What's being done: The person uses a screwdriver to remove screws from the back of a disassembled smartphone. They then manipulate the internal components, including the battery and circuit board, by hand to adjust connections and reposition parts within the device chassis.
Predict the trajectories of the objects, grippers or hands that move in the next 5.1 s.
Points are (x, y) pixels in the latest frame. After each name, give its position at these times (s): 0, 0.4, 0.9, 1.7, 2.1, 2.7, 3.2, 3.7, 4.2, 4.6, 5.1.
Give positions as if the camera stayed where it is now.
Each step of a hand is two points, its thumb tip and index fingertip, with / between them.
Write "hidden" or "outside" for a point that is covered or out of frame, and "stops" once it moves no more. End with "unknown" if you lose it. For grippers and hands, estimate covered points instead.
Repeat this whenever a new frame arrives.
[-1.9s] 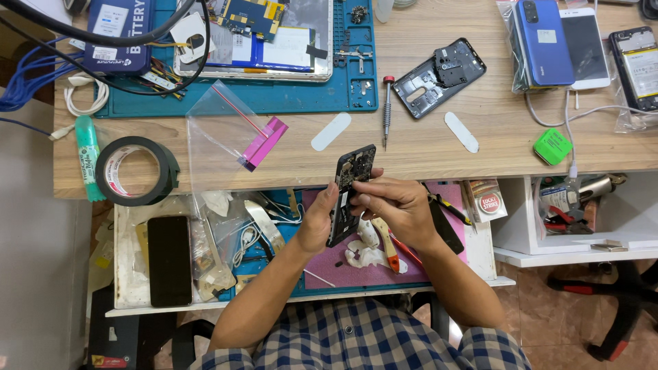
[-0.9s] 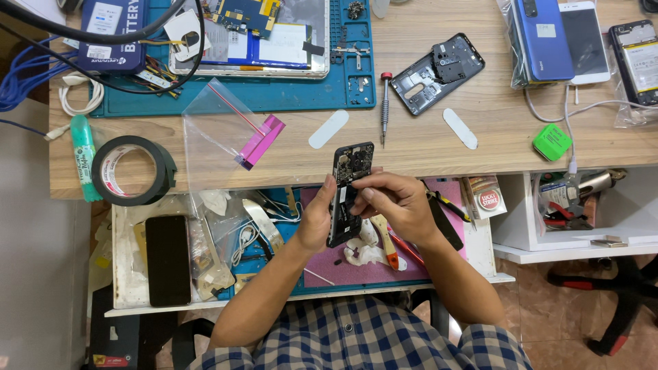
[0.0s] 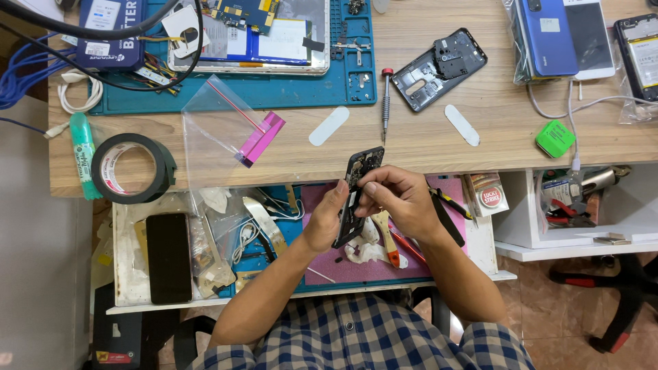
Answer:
opened black smartphone with exposed battery and circuit board: (355, 196) (356, 196) (344, 189) (348, 188) (353, 193) (353, 193) (344, 190) (356, 198) stops
left hand: (345, 187)/(366, 211) (346, 189)/(368, 205) (319, 169)/(379, 165) (329, 177)/(370, 164) (336, 186)/(373, 174) (335, 187)/(372, 177) (315, 165)/(370, 164) (333, 178)/(375, 181) (348, 188)/(368, 164) (348, 187)/(366, 167) (344, 178)/(363, 162)
right hand: (370, 192)/(361, 188) (369, 191)/(361, 189) (390, 175)/(382, 168) (374, 190)/(363, 176) (379, 180)/(371, 177) (379, 180)/(372, 180) (395, 166)/(388, 155) (380, 181)/(382, 152) (372, 188)/(373, 153) (377, 187)/(378, 156) (376, 178)/(375, 146)

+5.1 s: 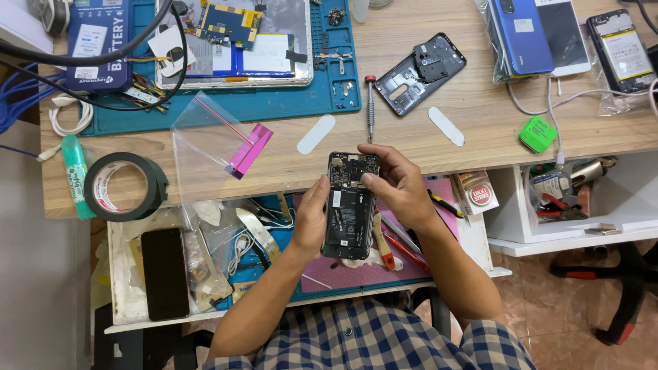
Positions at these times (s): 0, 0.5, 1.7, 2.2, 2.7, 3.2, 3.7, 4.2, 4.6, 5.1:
opened black smartphone with exposed battery and circuit board: (350, 205) (341, 198) (280, 172) (278, 173) (289, 174) (292, 174) (314, 189) (339, 203) stops
left hand: (331, 185)/(350, 168) (311, 174)/(340, 167) (241, 174)/(271, 147) (239, 172)/(280, 144) (248, 173)/(279, 148) (253, 173)/(281, 148) (268, 176)/(307, 155) (317, 191)/(347, 166) (318, 192)/(351, 170) (324, 195)/(356, 171)
right hand: (364, 183)/(361, 152) (386, 166)/(371, 148) (405, 155)/(402, 149) (382, 169)/(376, 168) (400, 157)/(392, 153) (391, 162)/(384, 160) (380, 165)/(373, 163) (365, 179)/(365, 154) (369, 177)/(361, 167) (371, 174)/(362, 171)

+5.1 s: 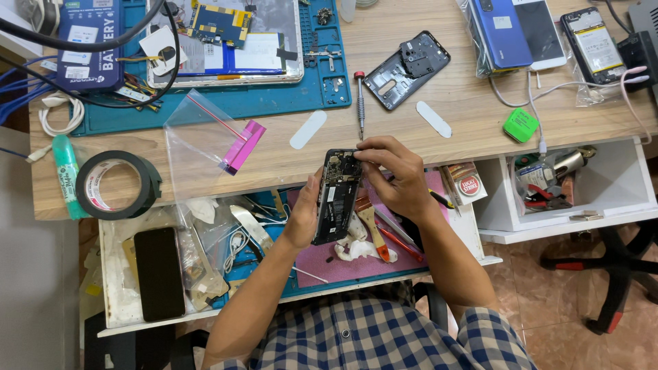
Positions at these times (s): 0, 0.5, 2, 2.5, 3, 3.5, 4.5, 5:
opened black smartphone with exposed battery and circuit board: (337, 195) (338, 196) (343, 200) (341, 198) (325, 191) (326, 191) (318, 188) (333, 196)
left hand: (320, 186)/(350, 163) (327, 187)/(349, 161) (332, 189)/(353, 164) (320, 174)/(362, 178) (294, 173)/(334, 162) (299, 177)/(332, 162) (278, 171)/(317, 158) (311, 182)/(343, 163)
right hand: (364, 165)/(356, 162) (363, 167)/(354, 161) (368, 165)/(357, 164) (374, 163)/(361, 154) (358, 172)/(351, 168) (362, 167)/(352, 159) (351, 177)/(347, 175) (355, 174)/(349, 160)

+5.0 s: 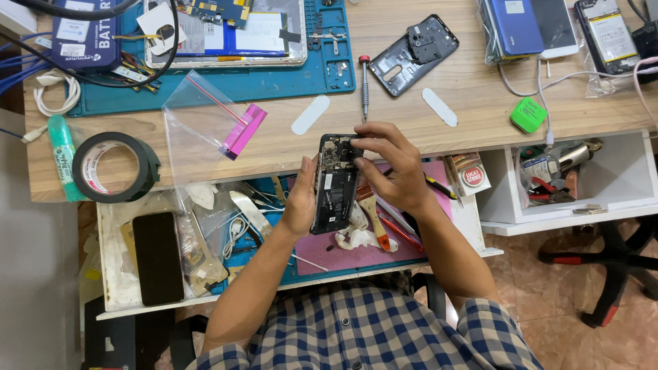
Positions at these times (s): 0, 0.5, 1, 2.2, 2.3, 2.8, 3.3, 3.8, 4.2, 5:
opened black smartphone with exposed battery and circuit board: (335, 183) (342, 187) (345, 190) (348, 193) (348, 193) (348, 193) (349, 192) (348, 192) (342, 188) (342, 187)
left hand: (313, 168)/(346, 149) (328, 173)/(355, 152) (335, 177)/(364, 159) (337, 179)/(366, 162) (337, 180)/(366, 163) (335, 179)/(366, 164) (334, 179)/(364, 165) (339, 179)/(365, 171) (325, 156)/(366, 174) (324, 166)/(360, 171)
right hand: (358, 161)/(352, 146) (350, 174)/(357, 154) (355, 171)/(362, 160) (358, 174)/(366, 160) (357, 173)/(367, 160) (354, 170)/(363, 161) (356, 168)/(364, 159) (356, 165)/(362, 154) (365, 165)/(366, 137) (356, 168)/(353, 148)

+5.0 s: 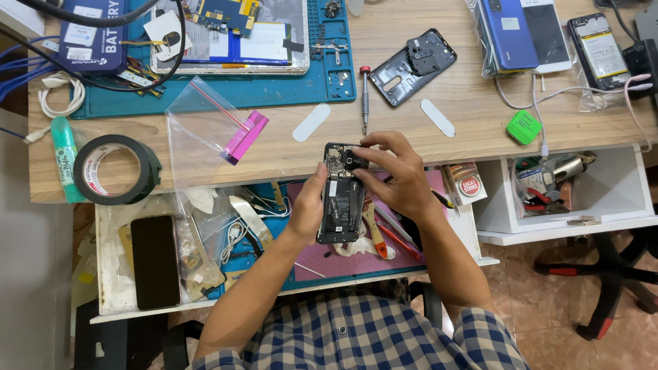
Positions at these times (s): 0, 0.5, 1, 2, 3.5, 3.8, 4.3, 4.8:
right hand: (356, 175)/(355, 155) (358, 175)/(359, 159) (364, 170)/(359, 153) (359, 176)/(359, 159) (371, 165)/(367, 151) (370, 165)/(367, 150) (359, 175)/(358, 158) (357, 176)/(356, 159)

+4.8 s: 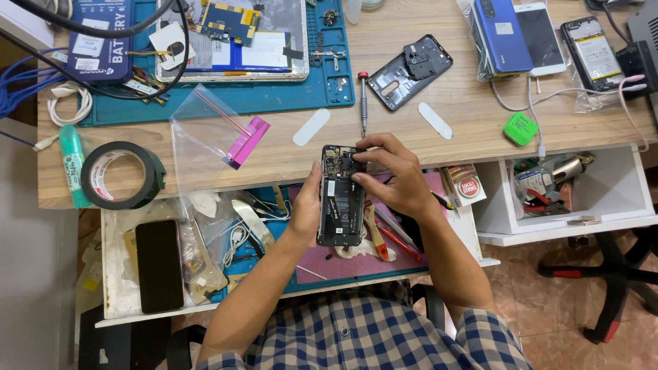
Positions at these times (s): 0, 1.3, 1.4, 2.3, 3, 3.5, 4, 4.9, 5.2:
opened black smartphone with exposed battery and circuit board: (342, 195) (343, 196) (343, 196) (344, 197) (344, 198) (342, 196) (345, 198) (346, 210) (347, 211)
left hand: (320, 174)/(357, 170) (324, 176)/(361, 175) (323, 172)/(360, 173) (324, 180)/(361, 181) (329, 180)/(361, 176) (339, 170)/(342, 156) (343, 182)/(327, 153) (358, 206)/(351, 217) (358, 206)/(353, 216)
right hand: (357, 178)/(355, 162) (355, 179)/(354, 163) (355, 179)/(355, 162) (353, 178)/(353, 161) (354, 178)/(354, 161) (358, 179)/(360, 162) (356, 180)/(358, 164) (367, 175)/(364, 176) (362, 178)/(362, 177)

